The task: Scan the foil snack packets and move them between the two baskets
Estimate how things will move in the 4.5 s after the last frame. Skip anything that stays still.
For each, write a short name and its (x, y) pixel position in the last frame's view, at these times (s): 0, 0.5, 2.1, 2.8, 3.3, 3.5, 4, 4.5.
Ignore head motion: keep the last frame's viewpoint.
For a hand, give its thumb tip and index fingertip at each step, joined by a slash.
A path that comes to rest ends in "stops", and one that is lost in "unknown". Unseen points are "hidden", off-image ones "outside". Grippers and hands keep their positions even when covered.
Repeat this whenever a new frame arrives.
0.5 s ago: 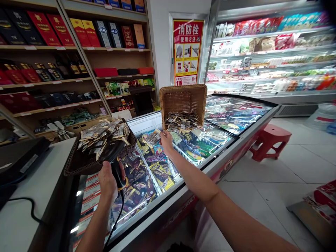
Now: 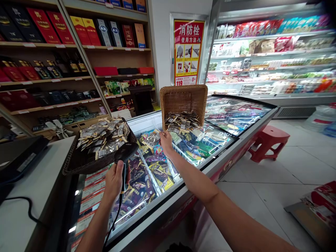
black corded barcode scanner: (124, 160) (123, 160) (112, 160) (63, 172) (78, 167) (86, 166) (127, 160) (132, 162)
foil snack packet: (153, 139) (153, 138) (169, 122) hidden hidden hidden hidden hidden
foil snack packet: hidden hidden hidden hidden (115, 140) (117, 138) (153, 141) (155, 140)
left hand: (125, 159)/(125, 170) (122, 160)/(123, 169) (107, 156)/(116, 160) (45, 173)/(74, 171) (66, 168)/(90, 171) (75, 165)/(95, 168) (125, 158)/(127, 171) (131, 162)/(132, 175)
right hand: (160, 133)/(160, 135) (159, 132)/(160, 135) (171, 121)/(175, 123) (124, 141)/(122, 141) (111, 147)/(117, 143) (119, 132)/(122, 135) (156, 129)/(160, 136) (160, 129)/(163, 135)

